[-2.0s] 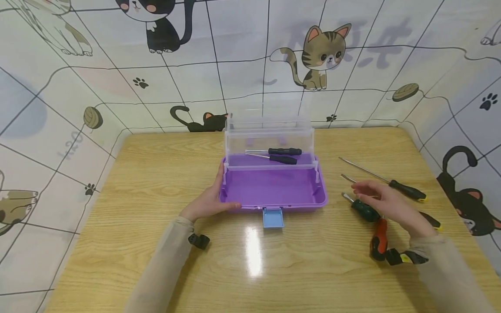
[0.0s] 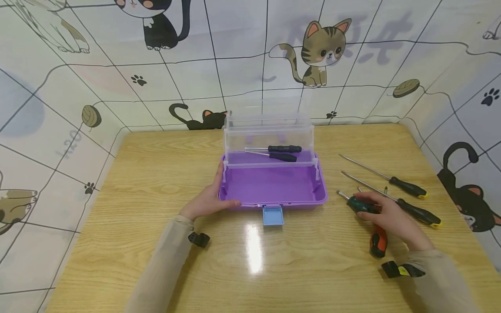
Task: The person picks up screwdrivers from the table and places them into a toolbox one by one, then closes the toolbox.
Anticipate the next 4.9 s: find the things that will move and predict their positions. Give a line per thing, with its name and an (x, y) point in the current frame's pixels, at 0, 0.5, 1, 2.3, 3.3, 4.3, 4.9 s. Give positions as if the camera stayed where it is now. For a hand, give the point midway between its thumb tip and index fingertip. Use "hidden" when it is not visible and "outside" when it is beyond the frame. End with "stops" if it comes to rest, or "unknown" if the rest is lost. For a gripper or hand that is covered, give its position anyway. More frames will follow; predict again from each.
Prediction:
stubby green-handled screwdriver: (356, 203) (355, 203) (354, 203) (349, 189) (346, 175) (336, 162) (331, 157)
right hand: (359, 204) (357, 204) (358, 204) (353, 190) (351, 176) (341, 163) (337, 158)

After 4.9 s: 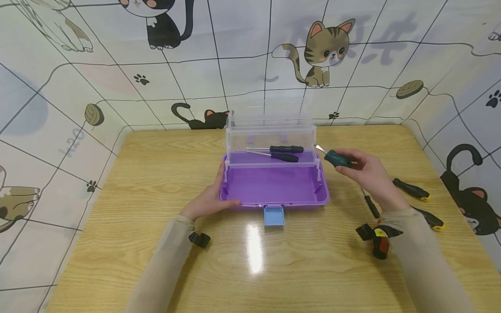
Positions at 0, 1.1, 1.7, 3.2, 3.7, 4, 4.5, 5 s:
stubby green-handled screwdriver: (333, 157) (318, 153) (313, 141) (298, 125) (294, 121) (292, 120) (286, 122) (286, 122)
right hand: (339, 159) (324, 154) (319, 143) (304, 126) (300, 121) (298, 120) (292, 121) (292, 122)

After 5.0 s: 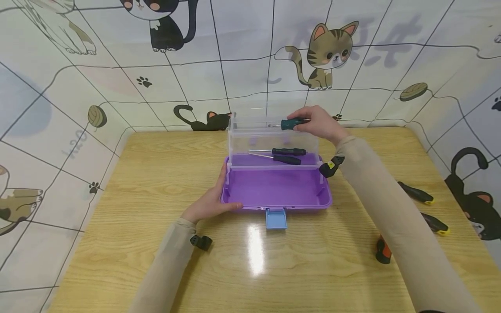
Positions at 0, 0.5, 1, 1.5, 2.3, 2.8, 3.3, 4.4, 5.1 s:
right hand: (294, 124) (298, 119) (303, 121) (305, 132) (314, 146) (317, 150) (324, 155) (355, 177) (370, 185)

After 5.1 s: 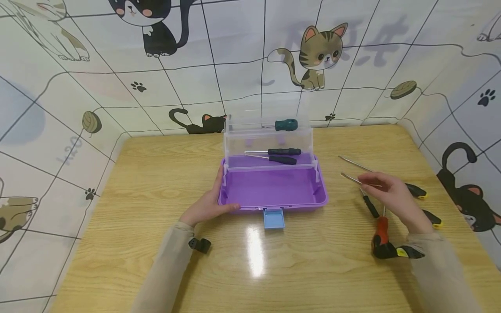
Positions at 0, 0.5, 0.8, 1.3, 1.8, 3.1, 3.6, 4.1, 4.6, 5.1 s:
tiny black screwdriver: (369, 204) (369, 204) (369, 204) (369, 204) (366, 201) (359, 201) (355, 195) (355, 188) (352, 185) (347, 185)
right hand: (364, 182) (369, 185) (370, 188) (370, 195) (366, 199) (362, 203) (359, 196) (360, 188) (358, 187) (353, 186)

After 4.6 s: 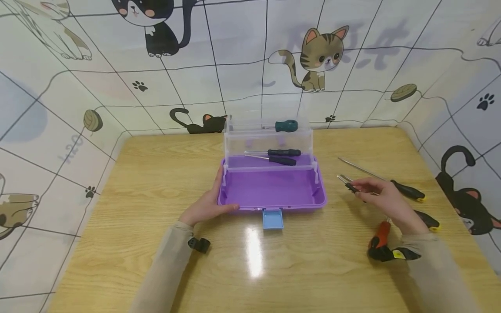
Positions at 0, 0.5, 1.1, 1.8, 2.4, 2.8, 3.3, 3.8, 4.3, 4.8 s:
tiny black screwdriver: (352, 187) (346, 187) (345, 187) (343, 180) (339, 171) (334, 166) (331, 159) (330, 154) (330, 147) (325, 143)
right hand: (357, 188) (352, 188) (351, 187) (349, 180) (344, 171) (339, 166) (337, 160) (336, 154) (335, 148) (330, 144)

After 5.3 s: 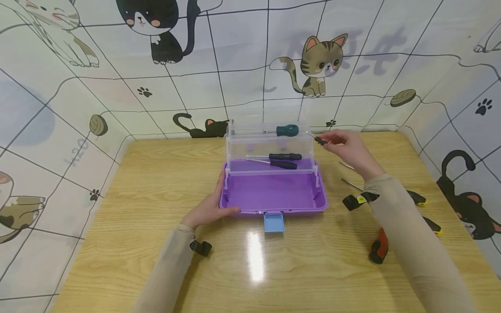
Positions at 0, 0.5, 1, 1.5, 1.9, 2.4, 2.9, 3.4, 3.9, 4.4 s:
tiny black screwdriver: (320, 141) (317, 135) (310, 129) (302, 123) (299, 118) (290, 114) stops
right hand: (326, 142) (322, 135) (316, 130) (308, 124) (305, 118) (297, 114) (294, 118) (300, 117) (317, 127) (333, 139)

